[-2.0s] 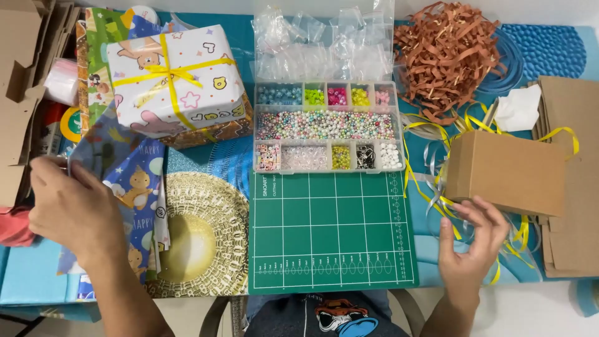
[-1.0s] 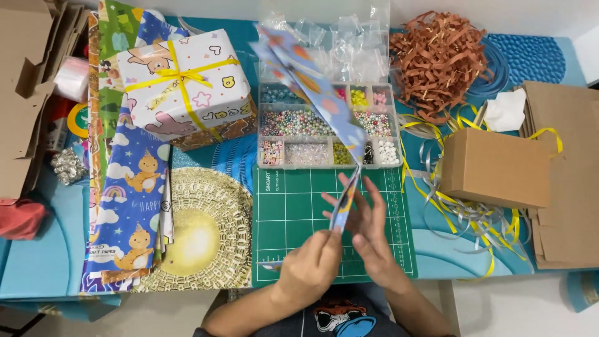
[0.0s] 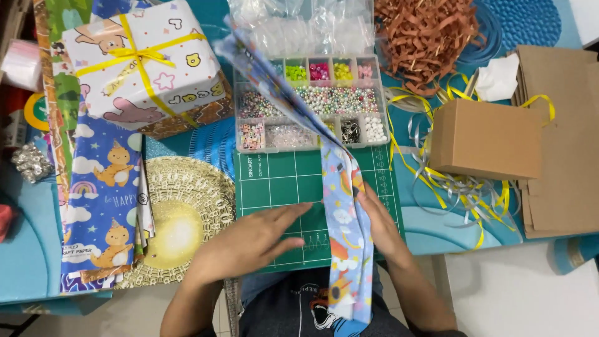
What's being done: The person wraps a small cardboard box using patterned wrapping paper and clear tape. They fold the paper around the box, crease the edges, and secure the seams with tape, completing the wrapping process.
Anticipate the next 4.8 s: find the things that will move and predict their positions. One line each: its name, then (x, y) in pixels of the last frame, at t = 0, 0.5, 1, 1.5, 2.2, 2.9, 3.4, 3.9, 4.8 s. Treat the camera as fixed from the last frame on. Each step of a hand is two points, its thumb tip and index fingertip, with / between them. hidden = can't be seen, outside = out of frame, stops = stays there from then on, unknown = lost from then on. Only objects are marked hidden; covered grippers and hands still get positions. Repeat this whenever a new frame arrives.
light blue airplane-print wrapping paper: (335, 164) (339, 154) (336, 155) (327, 158) (341, 162) (340, 160) (343, 162) (344, 158) (330, 256)
small brown cardboard box: (488, 139) (488, 139) (488, 139) (488, 139) (488, 139) (488, 139) (491, 139) (499, 137) (334, 206)
left hand: (302, 244)/(311, 204) (364, 238)/(327, 182) (347, 230)/(317, 181) (293, 216)/(303, 188) (292, 223)/(301, 197) (294, 257)/(315, 218) (268, 243)/(311, 213) (296, 254)/(324, 244) (277, 310)/(293, 290)
right hand: (360, 193)/(347, 179) (354, 201)/(349, 178) (349, 205)/(342, 181) (362, 193)/(364, 176) (413, 189)/(413, 183) (417, 192)/(400, 177) (545, 134)/(536, 147) (541, 129)/(528, 131) (364, 203)/(359, 168)

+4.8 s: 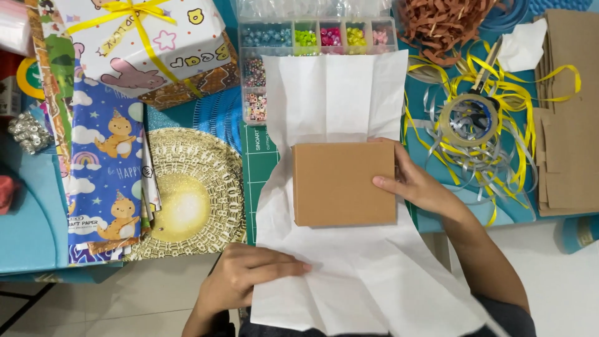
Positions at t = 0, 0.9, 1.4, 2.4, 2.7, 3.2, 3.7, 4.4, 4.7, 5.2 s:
light blue airplane-print wrapping paper: (342, 234) (331, 173) (336, 166) (317, 159) (319, 159) (318, 162) (333, 167) (331, 162) (331, 166) (334, 166)
left hand: (287, 286)/(304, 267) (276, 219)/(272, 194) (250, 226)/(254, 235) (346, 245)/(355, 193) (328, 228)/(355, 192) (336, 245)/(347, 193) (354, 270)/(356, 200) (332, 232)/(331, 200) (255, 172)/(263, 160) (260, 159)/(268, 144)
right hand: (376, 180)/(371, 144) (407, 179)/(414, 187) (416, 178)/(423, 184) (388, 155)/(399, 159) (339, 157)/(339, 124) (311, 155)/(314, 142) (333, 146)/(342, 152) (344, 282)/(317, 186) (335, 255)/(310, 188) (333, 255)/(310, 189)

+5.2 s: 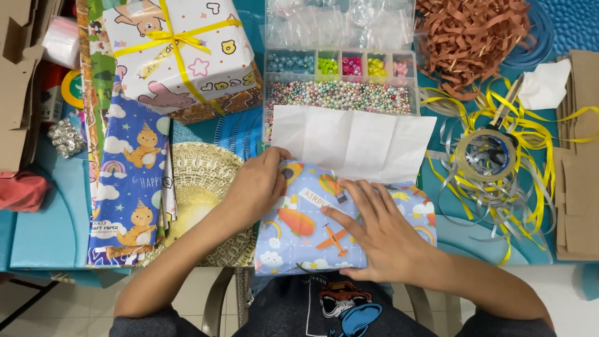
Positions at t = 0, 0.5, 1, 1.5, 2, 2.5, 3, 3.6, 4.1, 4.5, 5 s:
light blue airplane-print wrapping paper: (348, 187) (345, 189) (343, 190) (347, 189) (348, 189) (347, 193) (343, 201) (348, 203) (352, 201) stops
left hand: (277, 174)/(286, 160) (274, 164)/(277, 165) (253, 166)/(250, 165) (344, 279)/(338, 183) (345, 282)/(339, 177) (329, 292)/(322, 188) (320, 200)/(316, 189) (324, 183)/(314, 183) (363, 237)/(343, 200) (365, 294)/(359, 200) (362, 277)/(365, 186)
right hand: (341, 275)/(324, 209) (342, 276)/(322, 209) (344, 276)/(320, 210) (344, 283)/(339, 202) (374, 247)/(358, 183) (344, 203)/(328, 184) (329, 181)/(334, 171) (342, 185)/(345, 177) (351, 187)/(354, 172) (352, 176)/(353, 168) (351, 132)/(367, 128)

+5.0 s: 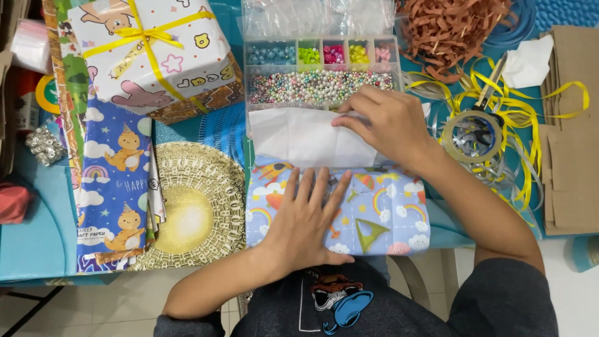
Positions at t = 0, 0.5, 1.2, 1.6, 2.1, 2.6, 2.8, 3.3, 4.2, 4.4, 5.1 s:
light blue airplane-print wrapping paper: (337, 185) (335, 200) (337, 198) (337, 194) (338, 183) (333, 182) (338, 180) (331, 249) (335, 254) (331, 252) (336, 220)
small brown cardboard box: hidden hidden hidden hidden hidden hidden hidden (340, 200) (339, 206) (337, 201) (314, 232)
left hand: (352, 263)/(349, 173) (347, 253)/(333, 179) (350, 236)/(325, 206) (344, 233)/(328, 190) (341, 249)/(326, 223) (294, 149)/(298, 141) (284, 119)/(289, 111) (261, 295)/(313, 292) (309, 251)/(321, 168) (306, 246)/(319, 163) (304, 230)/(294, 207)
right hand: (331, 119)/(347, 114) (341, 174)/(342, 175) (341, 194)/(339, 194) (328, 226)/(337, 194) (363, 233)/(361, 217) (331, 151)/(323, 141) (355, 159)/(345, 141) (350, 148)/(347, 121) (332, 73)/(344, 69) (333, 105)/(346, 106) (333, 227)/(335, 226)

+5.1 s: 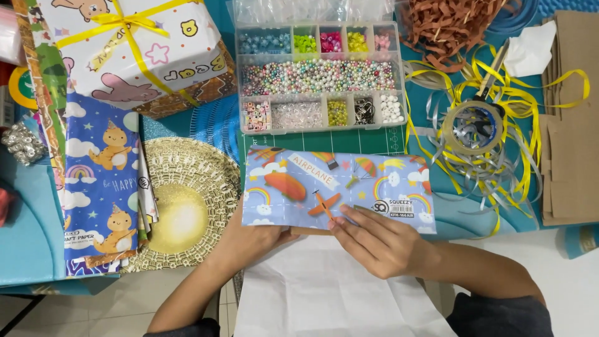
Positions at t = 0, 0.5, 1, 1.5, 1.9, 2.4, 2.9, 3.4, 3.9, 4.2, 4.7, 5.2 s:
light blue airplane-print wrapping paper: (337, 220) (338, 222) (338, 217) (341, 207) (339, 210) (339, 188) (342, 182) (339, 187) (336, 188) (336, 188) (340, 190) (341, 191)
small brown cardboard box: (314, 230) (314, 231) (360, 220) (360, 220) (360, 220) hidden hidden hidden hidden hidden hidden hidden
left hand: (302, 228)/(293, 205) (304, 230)/(293, 212) (321, 230)/(326, 197) (321, 225)/(333, 205) (322, 227)/(330, 211) (288, 193)/(297, 182) (288, 187)/(288, 186) (279, 175)/(252, 140) (332, 236)/(360, 179) (321, 218)/(360, 180) (331, 230)/(365, 183) (366, 254)/(341, 177)
right hand: (334, 227)/(336, 226) (343, 230)/(332, 221) (348, 227)/(337, 217) (404, 331)/(378, 318) (390, 303)/(390, 296) (366, 156)/(372, 151) (361, 144)/(370, 147) (361, 145)/(367, 147) (361, 147)/(365, 152) (357, 144)/(352, 147) (334, 157)/(343, 155) (348, 170)/(351, 146)

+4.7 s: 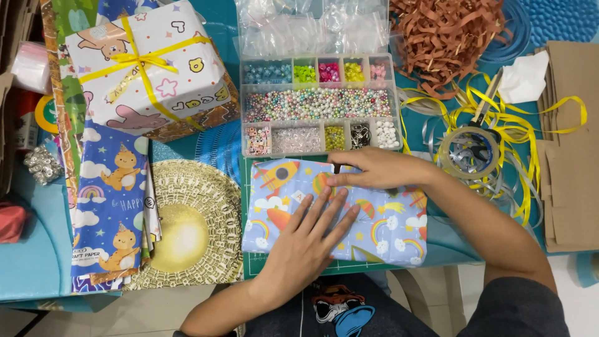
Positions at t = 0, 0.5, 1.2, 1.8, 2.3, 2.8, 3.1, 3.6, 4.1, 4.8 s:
roll of clear tape: (468, 153) (468, 153) (468, 153) (474, 150) (486, 144) (422, 204) (350, 214) (358, 233) (346, 214) (345, 215)
left hand: (327, 252)/(358, 207) (359, 278)/(335, 201) (324, 271)/(327, 181) (320, 271)/(332, 177) (329, 261)/(333, 172) (352, 262)/(328, 176) (352, 284)/(321, 168) (363, 263)/(357, 200) (365, 260)/(337, 181) (360, 260)/(336, 181)
right hand: (329, 182)/(338, 179) (341, 195)/(343, 172) (349, 218)/(360, 175) (452, 179)/(461, 172) (475, 162)/(479, 162) (437, 246)/(428, 232) (360, 253)/(354, 237) (386, 265)/(376, 235) (346, 273)/(355, 215) (343, 257)/(354, 240)

